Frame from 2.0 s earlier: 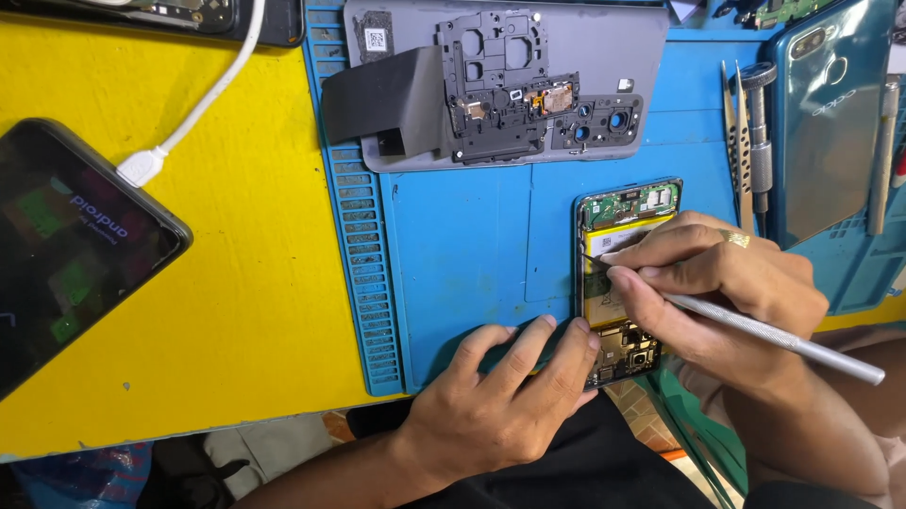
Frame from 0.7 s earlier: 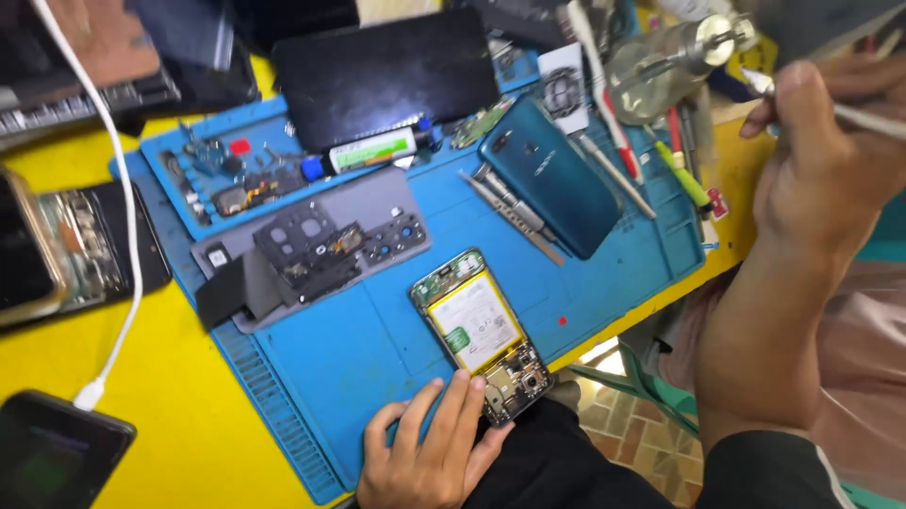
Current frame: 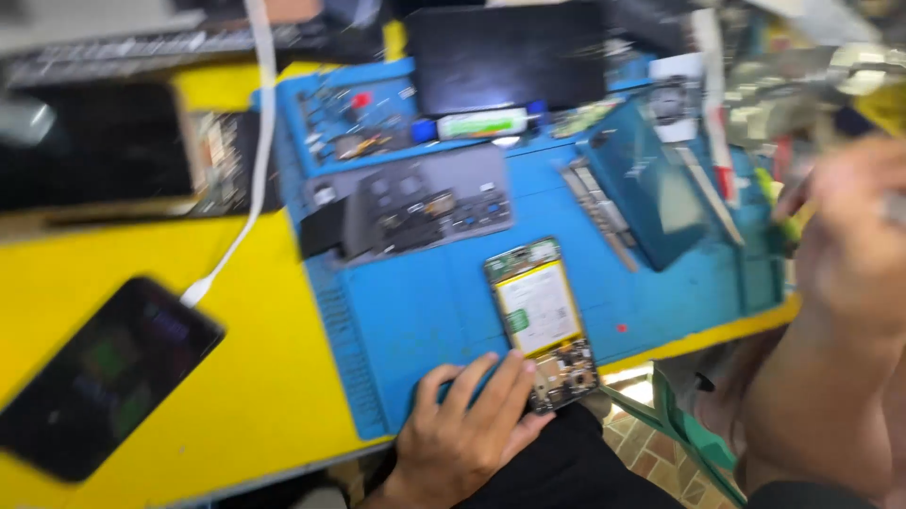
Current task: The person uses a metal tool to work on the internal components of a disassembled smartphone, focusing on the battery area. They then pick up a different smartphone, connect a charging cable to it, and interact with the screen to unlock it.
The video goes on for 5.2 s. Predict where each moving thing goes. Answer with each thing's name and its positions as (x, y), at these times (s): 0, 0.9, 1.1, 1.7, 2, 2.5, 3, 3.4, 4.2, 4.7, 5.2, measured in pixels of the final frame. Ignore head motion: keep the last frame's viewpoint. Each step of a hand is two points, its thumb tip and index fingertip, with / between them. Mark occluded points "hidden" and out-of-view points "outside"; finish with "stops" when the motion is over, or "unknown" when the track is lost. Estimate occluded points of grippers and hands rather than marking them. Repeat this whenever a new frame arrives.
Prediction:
silver metal precision knife: (893, 208) (569, 317) (570, 319) (569, 323) (572, 328) (570, 331) (570, 336) (573, 338) (707, 294) outside (796, 220)
left hand: (550, 418)/(531, 374) (520, 390)/(509, 355) (521, 389)/(510, 357) (521, 391)/(510, 359) (521, 392)/(510, 358) (521, 391)/(510, 359) (520, 390)/(508, 362) (522, 390)/(508, 361) (530, 402)/(517, 361) (544, 415)/(526, 362) (536, 412)/(519, 365)
right hand: (827, 177)/(835, 191) (497, 307)/(525, 315) (495, 309)/(529, 318) (495, 309)/(529, 322) (495, 317)/(533, 329) (498, 317)/(528, 330) (496, 318)/(535, 333) (499, 318)/(534, 333) (617, 260)/(653, 274) outside (750, 194)/(743, 204)

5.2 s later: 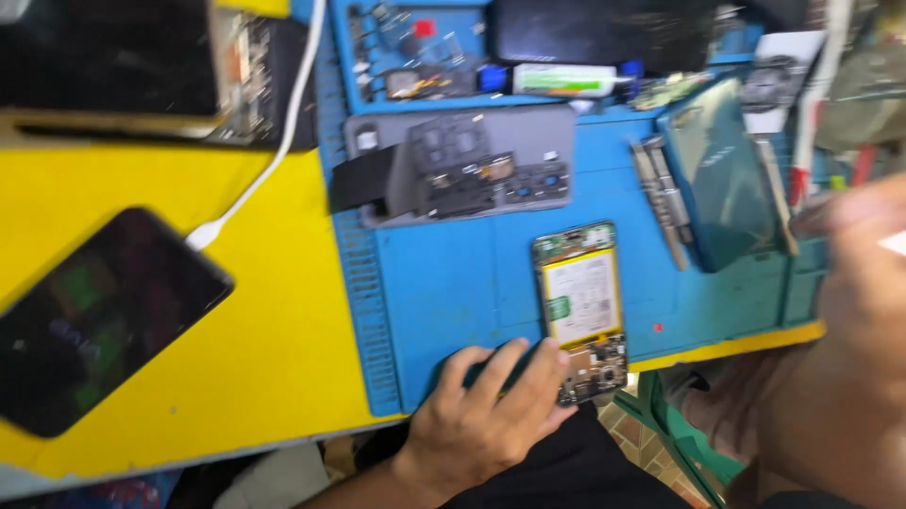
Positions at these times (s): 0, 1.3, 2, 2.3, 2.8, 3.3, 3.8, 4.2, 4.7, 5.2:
silver metal precision knife: (892, 243) (629, 323) (628, 328) (634, 330) (628, 335) (613, 348) (614, 355) (627, 371) (612, 388) (615, 384)
left hand: (572, 411)/(564, 362) (544, 376)/(542, 345) (546, 377)/(543, 349) (544, 378)/(543, 346) (546, 376)/(542, 350) (541, 371)/(536, 352) (531, 374)/(535, 350) (531, 373)/(538, 350) (542, 373)/(543, 349) (545, 371)/(541, 345)
right hand: (846, 207)/(828, 217) (543, 283)/(580, 302) (542, 291)/(573, 311) (544, 297)/(576, 315) (545, 301)/(579, 318) (539, 297)/(573, 322) (540, 304)/(577, 327) (570, 349)/(573, 324) (553, 373)/(549, 345) (550, 355)/(565, 348)

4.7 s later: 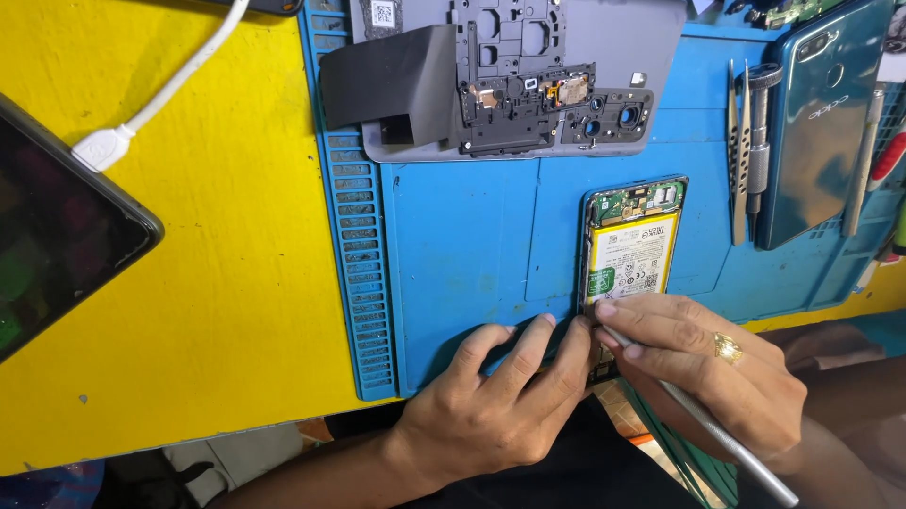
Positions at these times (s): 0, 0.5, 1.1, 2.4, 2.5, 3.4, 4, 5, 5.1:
silver metal precision knife: (694, 409) (698, 404) (730, 387) (683, 364) (683, 370) (688, 363) (691, 370) (687, 368) (692, 375)
right hand: (605, 376)/(610, 345) (602, 354)/(631, 350) (610, 331)/(659, 323) (604, 296)/(636, 312) (603, 298)/(638, 319) (610, 294)/(645, 317) (610, 303)/(646, 323) (608, 299)/(643, 315) (610, 310)/(644, 322)

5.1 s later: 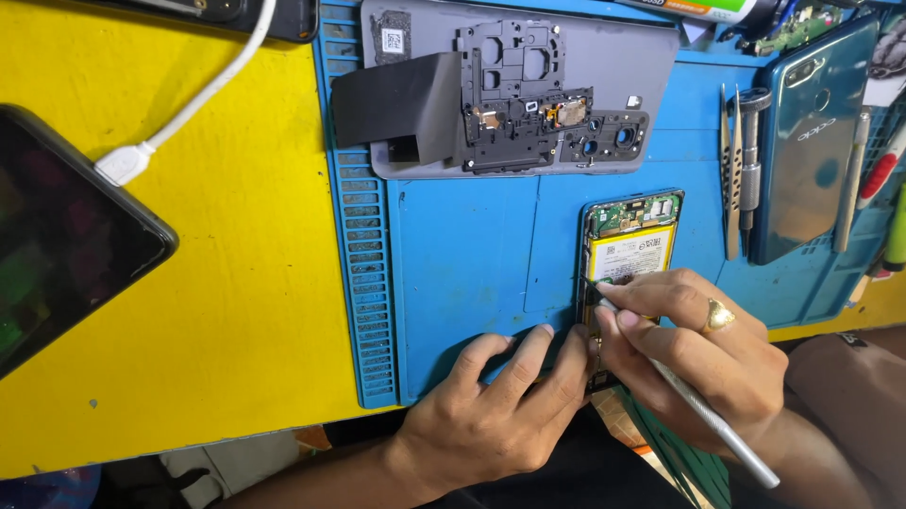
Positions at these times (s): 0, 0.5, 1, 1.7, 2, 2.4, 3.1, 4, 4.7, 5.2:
silver metal precision knife: (679, 386) (677, 380) (674, 372) (675, 385) (688, 384) (680, 381) (837, 350) outside (710, 372) (699, 367)
left hand: (585, 385)/(587, 348) (592, 381)/(584, 350) (595, 382)/(585, 352) (595, 381)/(588, 347) (596, 382)/(586, 349) (596, 380)/(588, 352) (595, 391)/(597, 351) (590, 410)/(597, 351) (597, 392)/(588, 350) (592, 386)/(584, 347)
right hand: (602, 322)/(634, 335) (602, 320)/(636, 331) (602, 304)/(634, 322) (603, 329)/(632, 337) (604, 323)/(636, 333) (604, 319)/(639, 331) (728, 288)/(780, 311) outside (614, 327)/(647, 333) (603, 324)/(639, 332)

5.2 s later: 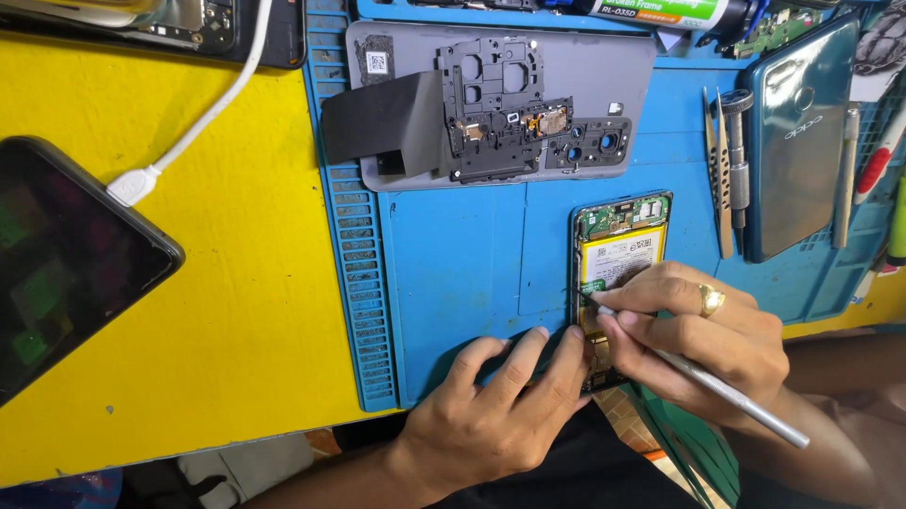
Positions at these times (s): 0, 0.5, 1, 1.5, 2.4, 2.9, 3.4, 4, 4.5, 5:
silver metal precision knife: (691, 370) (687, 387) (679, 387) (673, 396) (688, 400) (705, 394) (736, 377) (712, 369) (685, 360) (679, 361)
left hand: (589, 391)/(581, 352) (591, 388)/(579, 356) (590, 382)/(577, 352) (578, 379)/(577, 352) (590, 380)/(583, 350) (594, 384)/(587, 347) (603, 358)/(591, 303) (436, 302)/(419, 293) (583, 349)/(586, 306) (574, 349)/(584, 308)
right hand: (597, 330)/(632, 336) (591, 337)/(627, 348) (587, 328)/(621, 336) (585, 338)/(615, 344) (594, 353)/(628, 362) (601, 356)/(634, 366) (638, 350)/(669, 350) (632, 336)/(639, 322) (610, 328)/(634, 318) (605, 330)/(629, 322)

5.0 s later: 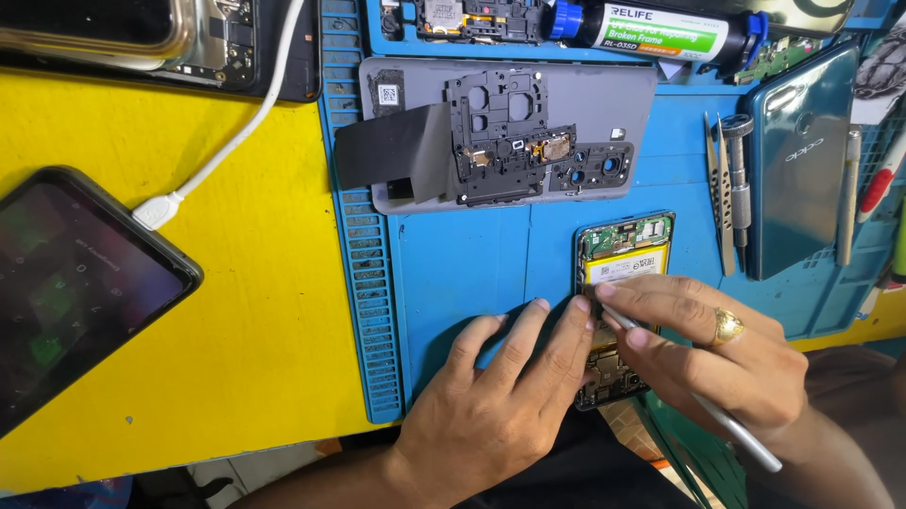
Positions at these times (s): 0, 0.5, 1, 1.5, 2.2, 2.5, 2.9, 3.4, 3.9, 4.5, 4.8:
silver metal precision knife: (679, 380) (684, 375) (721, 333) (721, 322) (717, 322) (719, 319) (720, 320) (720, 322) (719, 320) (721, 326) (725, 331)
left hand: (576, 366)/(587, 325) (589, 366)/(590, 324) (591, 373)/(590, 323) stops
right hand: (607, 347)/(631, 341) (611, 343)/(632, 336) (611, 296)/(652, 303) (609, 293)/(663, 312) (612, 300)/(656, 311) (612, 297)/(658, 309) (617, 302)/(655, 310) (616, 300)/(657, 312) (618, 298)/(660, 309) (620, 303)/(655, 316) (623, 309)/(660, 321)

